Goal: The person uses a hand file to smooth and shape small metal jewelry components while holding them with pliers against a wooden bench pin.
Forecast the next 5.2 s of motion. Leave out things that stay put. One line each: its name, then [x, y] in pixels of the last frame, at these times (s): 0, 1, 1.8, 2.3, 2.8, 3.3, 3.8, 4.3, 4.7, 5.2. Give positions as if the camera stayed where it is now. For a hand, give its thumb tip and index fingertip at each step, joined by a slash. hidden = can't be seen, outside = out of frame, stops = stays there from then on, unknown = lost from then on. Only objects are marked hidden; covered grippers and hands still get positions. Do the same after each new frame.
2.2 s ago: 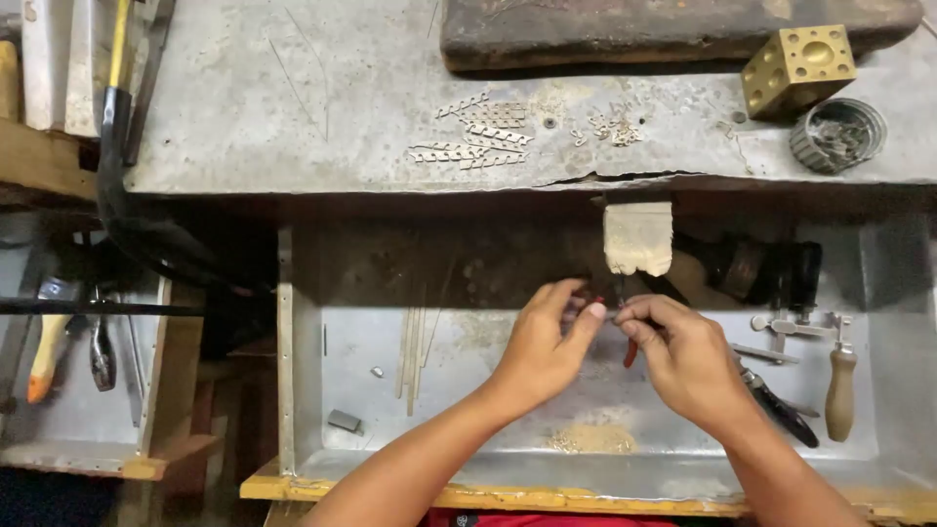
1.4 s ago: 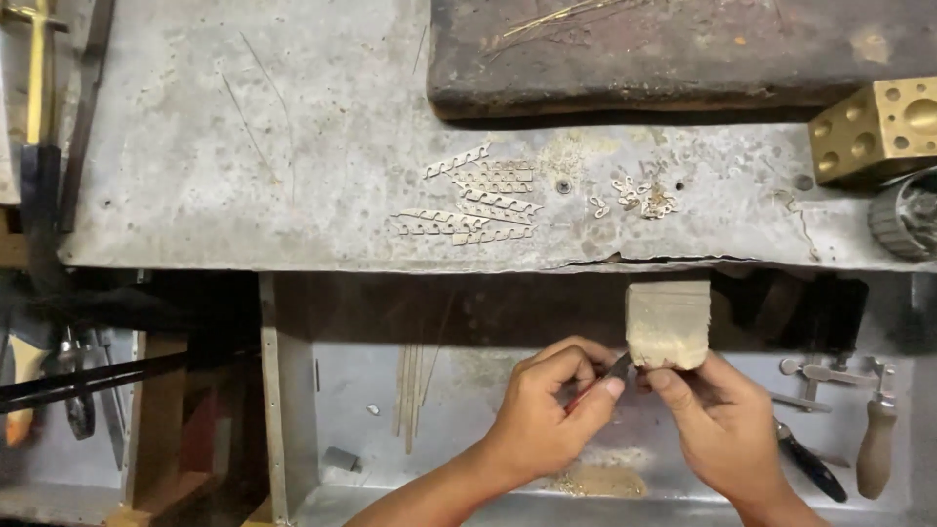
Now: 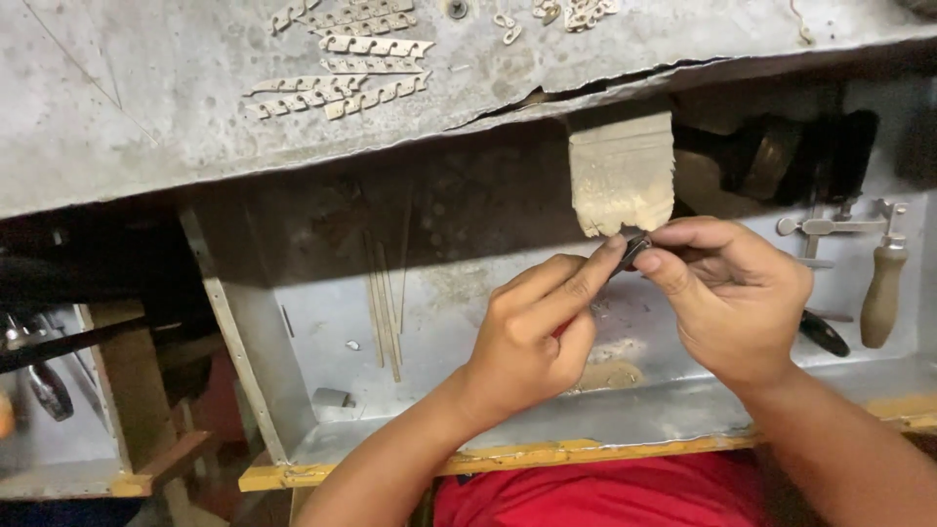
red-handled pliers: [615, 263] [626, 269] [598, 303] [576, 299] [557, 264] [561, 248] [557, 250] [561, 245] stops
large flat file with dark handle: [805, 319] [805, 319] [805, 319] [805, 319] [805, 319] [836, 381] [750, 382] [722, 362] [710, 326] [709, 341]
small metal jewelry piece: [646, 240] [655, 253] [660, 264] [657, 269] [625, 235] [627, 227] hidden hidden hidden hidden
left hand: [566, 298]/[617, 244] [585, 281]/[623, 252] [573, 312]/[630, 264] [570, 304]/[635, 278] [558, 275]/[611, 253] [588, 231]/[620, 243] [569, 228]/[624, 248] [611, 229]/[629, 246] [601, 229]/[635, 248] [598, 227]/[634, 246]
right hand: [642, 253]/[662, 234] [664, 254]/[655, 255] [656, 270]/[649, 256] [646, 252]/[656, 227] [749, 307]/[742, 241] [799, 400]/[838, 322] [748, 408]/[757, 343] [754, 416]/[772, 362] [765, 400]/[773, 331] [776, 423]/[789, 351]

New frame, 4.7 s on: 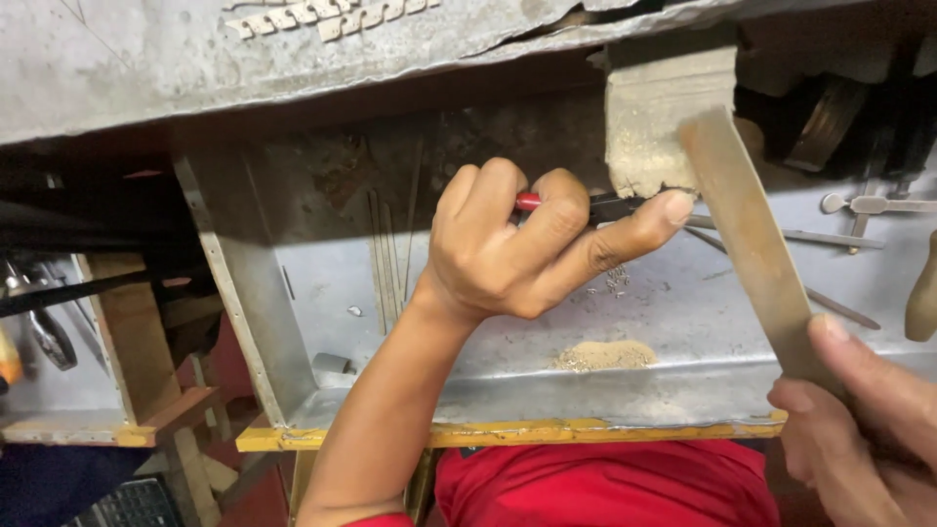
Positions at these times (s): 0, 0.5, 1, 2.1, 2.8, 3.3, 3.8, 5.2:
large flat file with dark handle: [780, 305] [777, 324] [777, 259] [785, 342] [812, 317] [820, 235] [757, 201] [880, 263]
left hand: [633, 193]/[676, 214] [630, 191]/[675, 211] [598, 185]/[676, 207] [616, 203]/[661, 198] [617, 193]/[660, 206] [615, 195]/[658, 205] [627, 200]/[648, 210] [631, 197]/[663, 206]
right hand: [800, 390]/[816, 316] [808, 415]/[833, 339] [780, 376]/[802, 287] [810, 409]/[785, 330] [836, 396]/[799, 326] [802, 292]/[827, 319] [744, 291]/[727, 206] [846, 365]/[799, 268]

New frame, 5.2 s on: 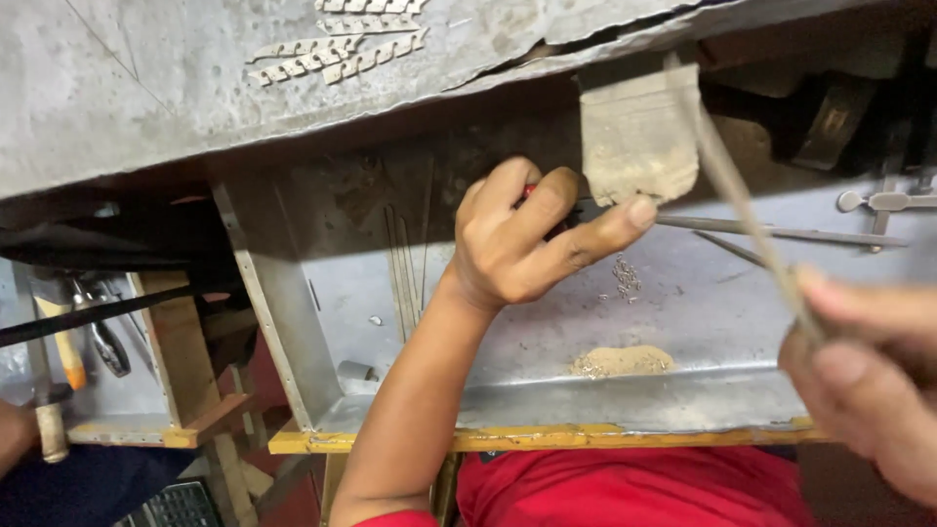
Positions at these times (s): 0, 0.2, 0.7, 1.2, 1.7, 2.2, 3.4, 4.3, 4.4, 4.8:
red-handled pliers: [572, 214] [580, 214] [581, 214] [580, 215] [582, 209] [633, 279] [586, 231] [598, 227] [594, 225] [599, 301]
large flat file with dark handle: [764, 246] [757, 305] [765, 313] [761, 221] [646, 195] [881, 231] [765, 335] [751, 262] [707, 193] [900, 195]
left hand: [621, 201]/[646, 208] [618, 202]/[653, 209] [615, 200]/[650, 210] [623, 198]/[653, 205] [619, 203]/[651, 204] [641, 271]/[682, 248] [618, 208]/[669, 209] [616, 205]/[681, 206] [620, 215]/[676, 205] [627, 289]/[676, 260]
right hand: [837, 356]/[788, 262] [808, 387]/[776, 306] [832, 400]/[804, 323] [804, 345]/[783, 250] [717, 279]/[699, 200] [725, 240]/[704, 223] [813, 418]/[792, 338] [777, 342]/[784, 270] [756, 286]/[754, 221] [748, 269]/[733, 230]

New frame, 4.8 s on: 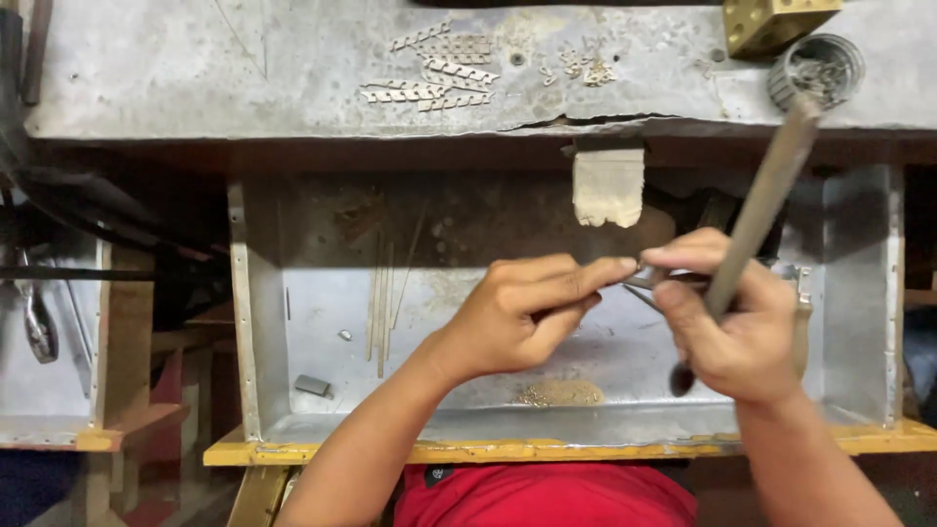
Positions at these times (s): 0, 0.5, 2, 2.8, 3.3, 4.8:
red-handled pliers: [568, 299] [587, 323] [564, 245] [568, 245] [579, 313] [586, 315]
large flat file with dark handle: [747, 242] [771, 242] [680, 333] [664, 290] [741, 254] [757, 274]
small metal jewelry piece: [644, 266] [657, 300] hidden hidden [651, 282] [653, 297]
left hand: [587, 294]/[625, 266] [613, 335]/[643, 295] [583, 231]/[622, 235] [595, 237]/[623, 233] [603, 311]/[631, 276] [604, 324]/[630, 290]
right hand: [666, 285]/[656, 260] [675, 293]/[669, 293] [712, 389]/[700, 324] [682, 346]/[683, 297] [657, 290]/[660, 276] [661, 299]/[661, 293]

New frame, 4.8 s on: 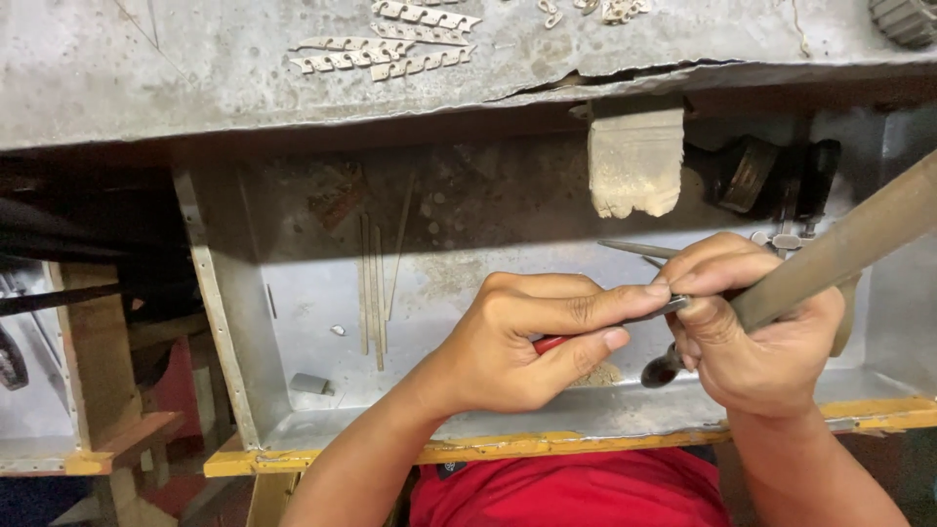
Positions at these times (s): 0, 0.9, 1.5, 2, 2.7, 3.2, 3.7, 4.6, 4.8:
red-handled pliers: [600, 325] [572, 239] [570, 238] [573, 233] [574, 230] [576, 230] stops
large flat file with dark handle: [820, 266] [683, 342] [705, 328] [704, 255] [704, 288] [679, 231] [633, 231] [704, 332] [669, 254]
left hand: [623, 334]/[656, 296] [588, 240]/[630, 229] [595, 232]/[628, 231] [594, 226]/[631, 226] [593, 228]/[631, 229] [594, 226]/[626, 224] [587, 226]/[621, 230] [590, 233]/[635, 230] [589, 233]/[633, 230]
right hand: [692, 298]/[691, 287] [715, 401]/[700, 339] [736, 378]/[716, 374] [718, 322]/[708, 258] [735, 356]/[717, 295] [704, 312]/[696, 252] [677, 303]/[669, 246] [735, 391]/[713, 324] [691, 331]/[688, 276]

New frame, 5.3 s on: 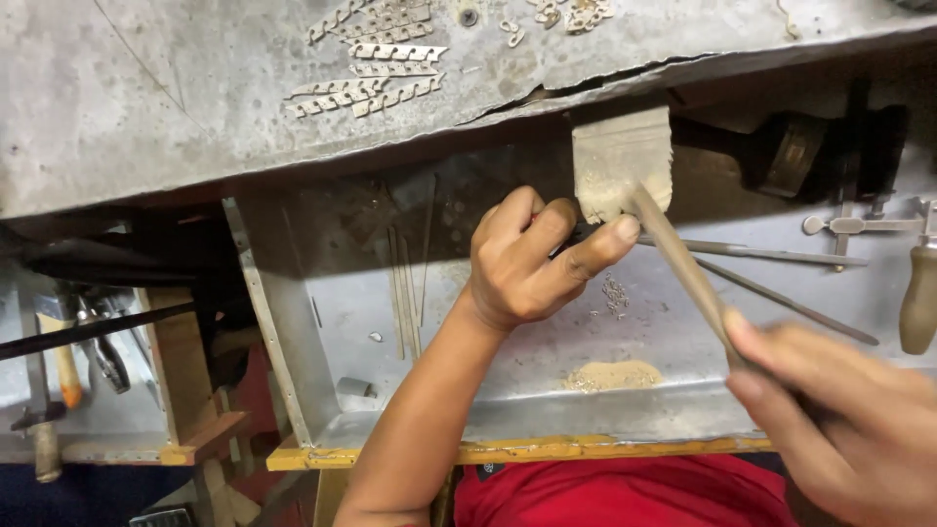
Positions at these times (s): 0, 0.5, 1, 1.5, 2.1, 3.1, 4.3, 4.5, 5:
red-handled pliers: [577, 234] [576, 233] [578, 231] [575, 234] [571, 233] [608, 295] [577, 242] [577, 239] [580, 234]
large flat file with dark handle: [712, 307] [724, 331] [736, 250] [676, 232] [664, 229] [807, 209] [758, 300] [718, 317] [733, 255]
left hand: [596, 231]/[629, 227] [589, 233]/[630, 227] [594, 233]/[626, 225] [599, 234]/[627, 222] [604, 217]/[629, 226] [632, 292]/[653, 263] [575, 235]/[644, 225] [617, 225]/[644, 227] [621, 215]/[650, 221]
right hand: [737, 369]/[732, 313] [752, 392]/[740, 327] [755, 341]/[754, 276] [709, 320]/[706, 253] [717, 309]/[704, 246] [701, 266]/[686, 248] [790, 384]/[776, 304] [764, 400]/[738, 325] [772, 349]/[755, 268]

